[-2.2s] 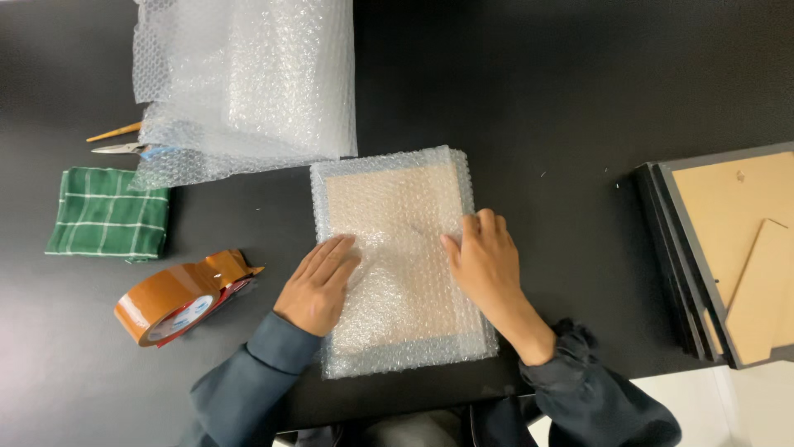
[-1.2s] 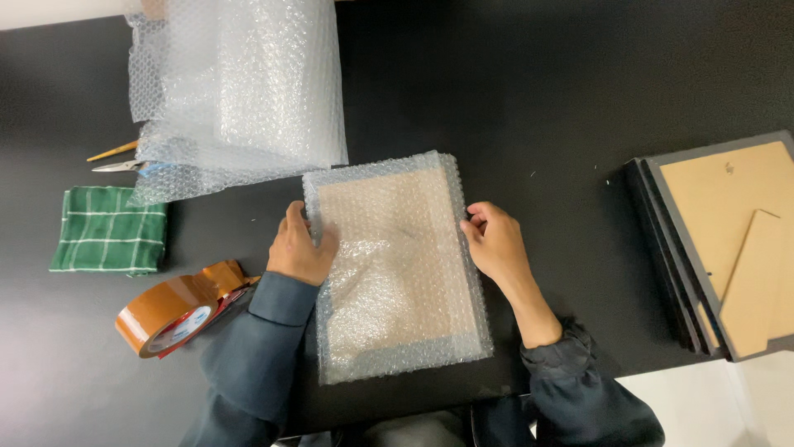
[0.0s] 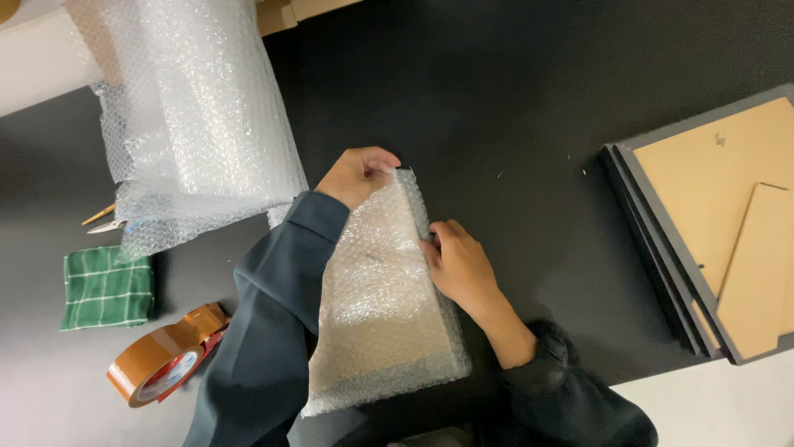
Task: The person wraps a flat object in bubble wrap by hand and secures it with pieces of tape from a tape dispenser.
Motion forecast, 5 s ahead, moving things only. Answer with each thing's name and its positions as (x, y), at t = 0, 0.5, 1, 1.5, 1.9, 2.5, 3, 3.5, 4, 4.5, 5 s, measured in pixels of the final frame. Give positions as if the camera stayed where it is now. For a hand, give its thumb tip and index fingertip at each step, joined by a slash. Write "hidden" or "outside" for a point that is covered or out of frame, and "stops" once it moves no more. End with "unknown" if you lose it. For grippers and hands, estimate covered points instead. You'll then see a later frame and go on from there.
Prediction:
bubble-wrapped picture frame: (370, 292) (367, 292) (369, 288) (365, 290) (366, 289) (368, 289) (371, 294) (346, 294) (351, 297) (360, 290) (351, 300)
left hand: (388, 180)/(398, 164) (364, 189)/(378, 170) (308, 284)/(285, 269) (302, 284)/(283, 267) (282, 297)/(271, 277) (305, 289)/(291, 288) (322, 292)/(293, 286) (282, 308)/(258, 288) (283, 303)/(271, 283) (288, 302)/(282, 287) (285, 304)/(273, 292)
right hand: (423, 247)/(431, 233) (427, 235)/(429, 208) (396, 262)/(395, 227) (389, 263)/(386, 227) (410, 243)/(420, 213) (413, 248)/(433, 230) (412, 252)/(427, 236) (429, 246)/(416, 244) (434, 256)/(412, 264) (437, 257)/(427, 263) (394, 274)/(400, 258)

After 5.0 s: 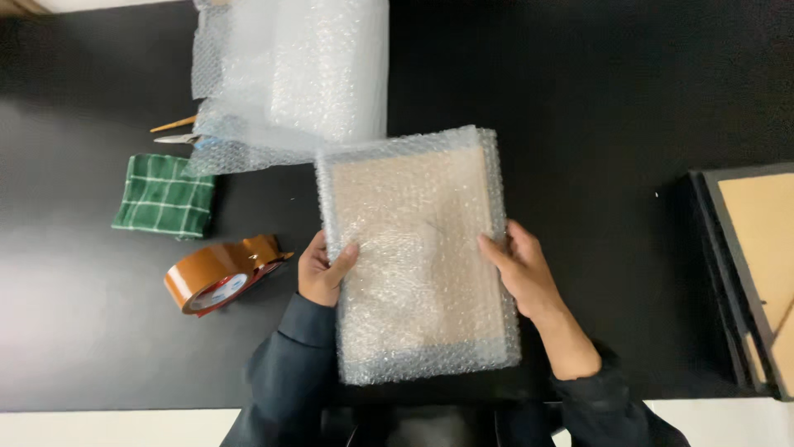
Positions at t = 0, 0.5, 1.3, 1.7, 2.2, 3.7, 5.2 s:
bubble-wrapped picture frame: (418, 256) (423, 250) (433, 234) stops
red dispenser with brown tape roll: (223, 276) (223, 276) (223, 276) (223, 276) (223, 276) (210, 270) (199, 282)
left hand: (356, 244)/(345, 231) (354, 242)/(355, 221) (377, 229)/(353, 215) (380, 231)/(355, 216) (415, 323)/(416, 305) (226, 291)/(168, 254) (207, 281)/(192, 278)
right hand: (472, 238)/(476, 226) (477, 229)/(478, 219) (488, 224)/(504, 224) (490, 227)/(510, 221) (448, 310)/(441, 296) (297, 272)/(288, 265) (266, 243)/(260, 232)

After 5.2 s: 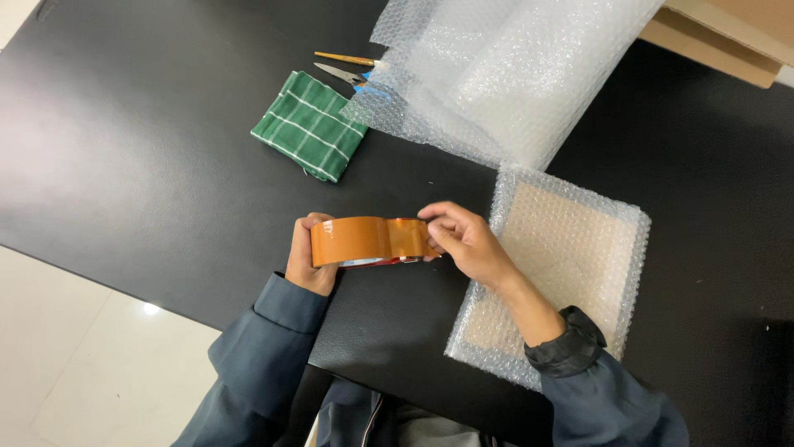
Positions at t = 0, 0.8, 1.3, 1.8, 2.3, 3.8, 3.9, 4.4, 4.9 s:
red dispenser with brown tape roll: (366, 241) (357, 246) (361, 248) (354, 246) (338, 248) stops
small crumpled tape scrap: hidden hidden hidden (428, 244) (435, 220) (423, 228) (430, 233) (452, 265) (472, 260)
left hand: (346, 236)/(327, 226) (339, 241)/(323, 231) (342, 249)/(328, 231) (334, 247)/(318, 226) (317, 269)/(293, 226) (418, 223)/(425, 236) (426, 227)/(433, 243) (460, 266)/(454, 283) (475, 274)/(479, 277)
right hand: (430, 227)/(421, 212) (418, 258)/(415, 253) (430, 245)/(427, 251) (427, 236)/(429, 245) (438, 223)/(438, 220) (430, 232)/(429, 226) (436, 236)/(437, 234) (457, 260)/(452, 261) (479, 256)/(477, 254)

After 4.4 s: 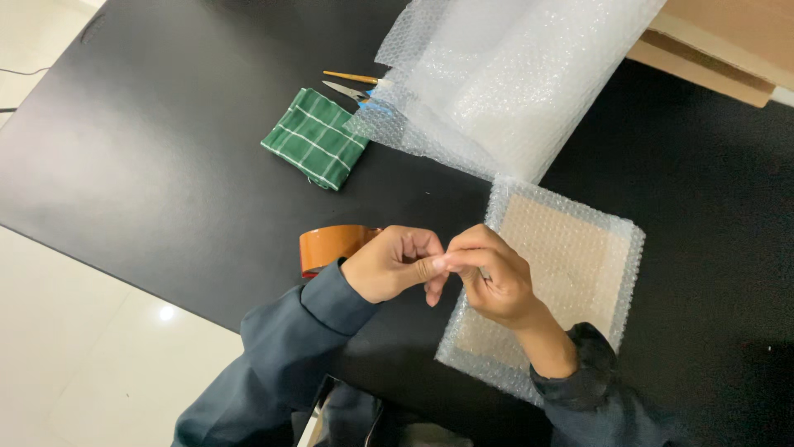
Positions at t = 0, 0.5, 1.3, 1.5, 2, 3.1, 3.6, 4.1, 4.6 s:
red dispenser with brown tape roll: (337, 247) (337, 247) (337, 247) (337, 247) (363, 247) (354, 251) stops
small crumpled tape scrap: (444, 262) (464, 258) (490, 303) hidden hidden hidden hidden hidden hidden
left hand: (452, 263)/(447, 280) (467, 271)/(471, 275) (496, 297)/(466, 302) (500, 295)/(479, 289) (388, 265)/(378, 249) (342, 268)/(313, 221) (337, 283)/(310, 223) (340, 279)/(316, 227) (339, 279)/(321, 229)
right hand: (448, 257)/(443, 258) (470, 254)/(468, 252) (487, 300)/(486, 308) (594, 276)/(588, 276) (753, 267)/(767, 264) (746, 251)/(760, 242) (400, 238)/(404, 252) (405, 240)/(406, 253) (408, 242)/(408, 253)

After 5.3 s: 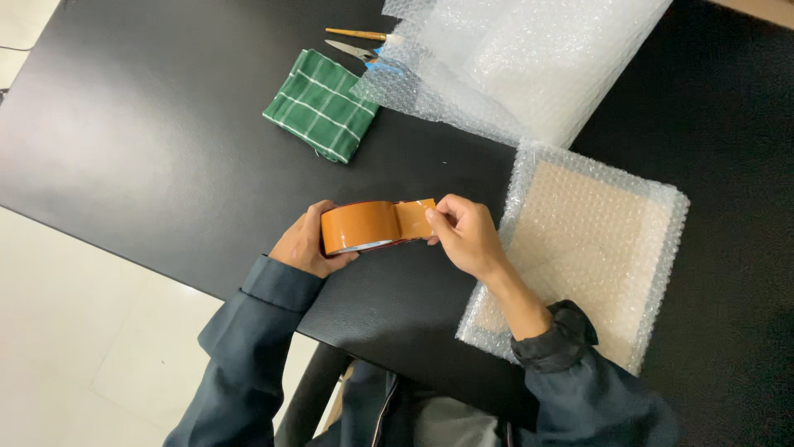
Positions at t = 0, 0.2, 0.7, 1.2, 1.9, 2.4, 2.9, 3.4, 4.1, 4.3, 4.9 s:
red dispenser with brown tape roll: (371, 226) (372, 225) (371, 226) (363, 227) (373, 227) (387, 225) (391, 220) (431, 217) (408, 219) (407, 219) (415, 225)
left hand: (358, 253)/(337, 204) (357, 257)/(335, 207) (360, 254)/(337, 209) (356, 254)/(332, 212) (351, 251)/(346, 196) (397, 256)/(386, 197) (393, 251)/(386, 202) (439, 240)/(406, 196) (428, 245)/(393, 198) (429, 245)/(394, 199) (440, 258)/(415, 194)
right hand: (427, 213)/(431, 229) (431, 211)/(433, 226) (438, 203)/(437, 219) (442, 184)/(443, 204) (448, 214)/(449, 229) (454, 215)/(455, 230) (461, 216)/(462, 232) (482, 190)/(476, 209) (443, 187)/(441, 221) (443, 189)/(442, 222) (428, 199)/(436, 232)

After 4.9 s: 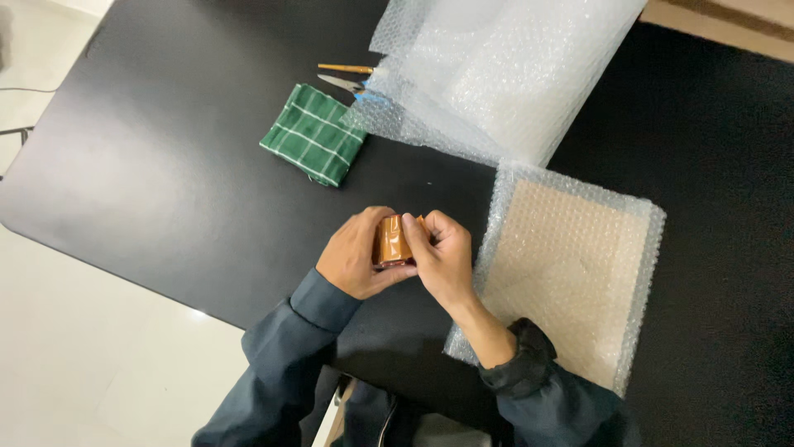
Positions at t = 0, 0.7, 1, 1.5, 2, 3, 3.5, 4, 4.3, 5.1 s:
cut piece of brown tape: hidden hidden hidden hidden hidden hidden (415, 234) (496, 233) (558, 297) (591, 363)
left hand: (419, 272)/(394, 212) (410, 272)/(395, 205) (369, 230)/(399, 208) (395, 214)/(413, 214) (390, 214)/(410, 217) (393, 232)/(406, 219) (396, 249)/(405, 215) (372, 267)/(376, 206) (427, 326)/(431, 310) (517, 373)/(525, 362)
right hand: (408, 216)/(416, 248) (409, 216)/(416, 251) (411, 215)/(416, 250) (410, 217)/(414, 253) (411, 218)/(411, 246) (405, 225)/(417, 256) (408, 223)/(417, 252) (506, 235)/(505, 253) (569, 312)/(569, 326) (577, 382)/(600, 378)

